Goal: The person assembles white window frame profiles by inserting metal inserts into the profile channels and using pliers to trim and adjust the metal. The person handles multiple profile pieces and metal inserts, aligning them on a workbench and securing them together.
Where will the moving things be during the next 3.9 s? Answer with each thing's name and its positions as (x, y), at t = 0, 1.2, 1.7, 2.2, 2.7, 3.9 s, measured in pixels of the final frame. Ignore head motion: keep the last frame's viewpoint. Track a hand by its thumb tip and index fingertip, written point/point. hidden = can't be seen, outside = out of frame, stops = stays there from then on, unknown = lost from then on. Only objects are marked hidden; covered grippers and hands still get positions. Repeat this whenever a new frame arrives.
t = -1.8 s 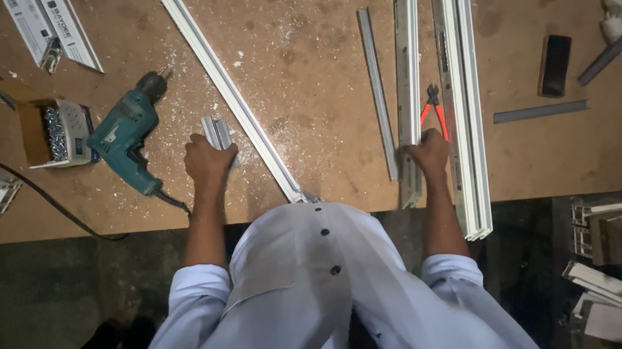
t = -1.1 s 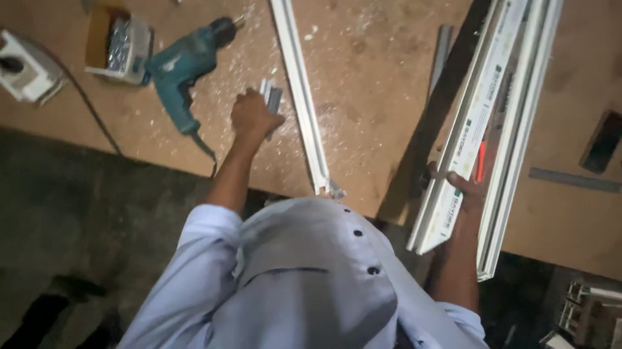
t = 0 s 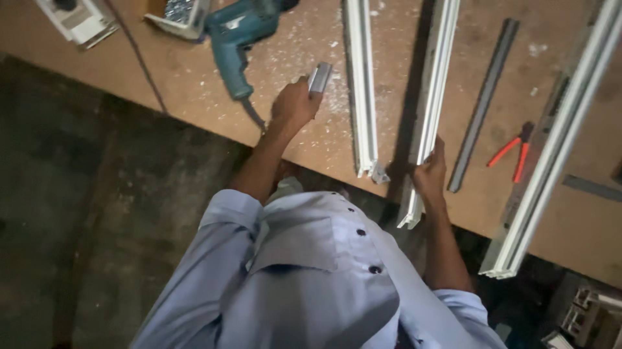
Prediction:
long white window frame profile: (431, 107) (423, 139) (423, 139) (423, 139) (423, 139) (440, 104)
short gray metal insert: (322, 80) (387, 122) (404, 200) (392, 206) (424, 225) (395, 223)
short gray metal insert: (313, 80) (363, 138) (375, 203) (370, 180) (398, 83) hidden
left hand: (315, 94)/(306, 89) (377, 122)/(384, 134) (401, 193)/(397, 208) (386, 186)/(381, 193) (398, 95)/(390, 84) (436, 118)/(456, 90)
right hand: (408, 163)/(430, 131) (426, 153)/(457, 132) (418, 207)/(431, 189) (417, 230)/(421, 213) (422, 254)/(428, 244) (394, 247)/(398, 236)

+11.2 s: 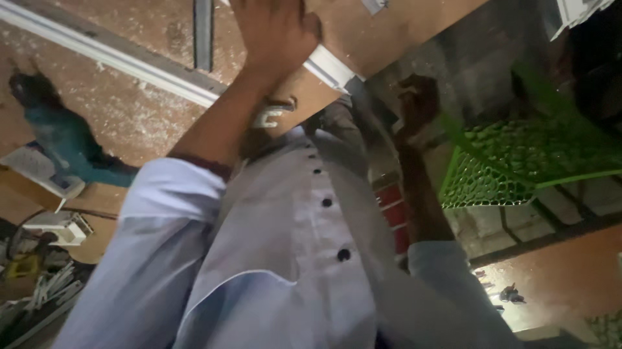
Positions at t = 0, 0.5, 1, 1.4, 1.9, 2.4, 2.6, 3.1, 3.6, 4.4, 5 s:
long white window frame profile: hidden hidden hidden (298, 65) outside (297, 57) outside (264, 16) stops
short gray metal insert: (374, 105) (364, 96) (354, 86) (346, 80) hidden hidden hidden hidden hidden hidden hidden
short gray metal insert: (203, 34) (203, 34) (203, 34) (203, 34) (203, 34) (203, 34) (203, 34) (208, 13) (238, 47) (333, 158) (349, 152)
right hand: (400, 94)/(405, 82) (359, 122)/(367, 91) (356, 123)/(365, 99) (347, 105)/(351, 79) (309, 52)/(309, 15) (307, 29)/(309, 27) (305, 22)/(310, 24) (412, 74)/(409, 67) (391, 121)/(395, 108) (327, 167)/(329, 145) (360, 155)/(357, 147)

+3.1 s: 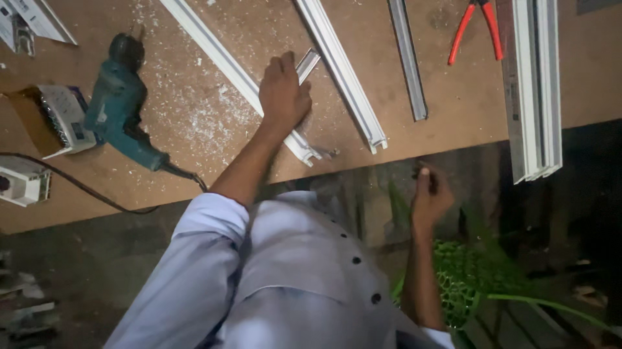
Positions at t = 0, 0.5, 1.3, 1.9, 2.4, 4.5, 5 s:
long white window frame profile: (340, 70) (340, 70) (340, 70) (340, 70) (340, 70) (319, 98) (322, 100)
short gray metal insert: (304, 70) (322, 98) (358, 206) (359, 211) (381, 220) (378, 166) (375, 168)
left hand: (304, 86)/(291, 58) (322, 114)/(316, 100) (344, 208)/(351, 196) (364, 203)/(368, 192) (386, 202)/(391, 199) (338, 75)/(326, 73) (329, 73)/(325, 66)
right hand: (425, 170)/(423, 165) (408, 194)/(413, 187) (349, 212)/(356, 195) (361, 219)/(360, 212) (377, 220)/(370, 208) (382, 173)/(380, 178) (381, 176)/(377, 184)

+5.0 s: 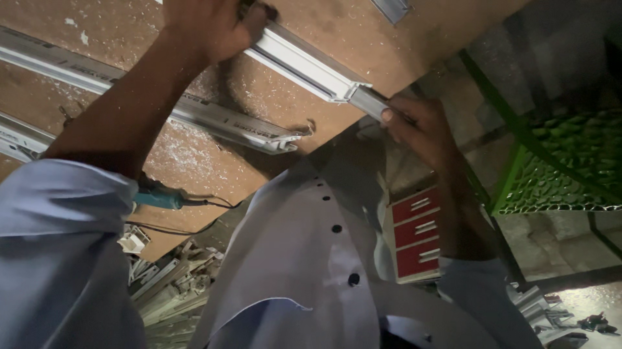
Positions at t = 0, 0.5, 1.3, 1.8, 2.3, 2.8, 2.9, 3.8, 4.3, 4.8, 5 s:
long white window frame profile: (272, 48) (275, 48) (277, 49) outside stops
short gray metal insert: (375, 106) (377, 106) (379, 104) (391, 125) (311, 138) (206, 140) (197, 154) (201, 179) (187, 185) (175, 189) (187, 193)
orange-handled pliers: hidden hidden hidden hidden outside outside outside outside (415, 65) (328, 259) (314, 273)
left hand: (251, 14)/(243, 6) (265, 4)/(265, 17) (262, 9)/(262, 16) (302, 16)/outside (292, 172)/(306, 119) (207, 128)/(210, 114) (195, 141)/(204, 133) (212, 169)/(205, 159) (193, 176)/(185, 165) (179, 182)/(170, 165) (207, 197)/(196, 171)
right hand: (385, 115)/(387, 124) (384, 115)/(390, 129) (392, 114)/(389, 120) (417, 137)/(389, 140) (334, 119)/(301, 118) outside outside outside (467, 6)/outside (371, 197)/(359, 190) (364, 206)/(350, 195)

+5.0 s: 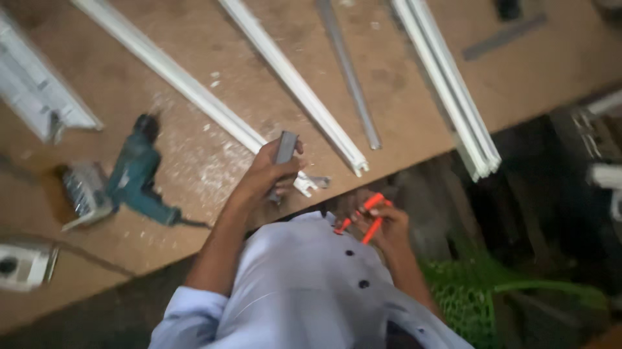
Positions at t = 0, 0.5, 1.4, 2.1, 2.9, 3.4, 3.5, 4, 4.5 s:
short gray metal insert: (283, 163) (312, 167) (325, 167) (373, 200) (370, 197) (369, 203) (368, 204) (367, 206) (366, 199)
orange-handled pliers: (367, 213) (413, 194) (387, 224) (397, 241) (405, 226) (401, 231) (402, 234) (398, 238) (435, 237)
left hand: (301, 165)/(298, 152) (329, 175)/(330, 166) (326, 188)/(334, 180) (368, 226)/(375, 214) (367, 226)/(380, 220) (360, 229)/(382, 219) (360, 231)/(382, 224) (355, 228)/(378, 222) (355, 225)/(376, 217)
right hand: (378, 209)/(365, 208) (380, 185)/(372, 190) (356, 225)/(362, 231) (359, 237)/(366, 235) (376, 235)/(380, 231) (376, 242)/(379, 240) (373, 245)/(375, 238) (376, 252)/(380, 247) (416, 259)/(418, 263)

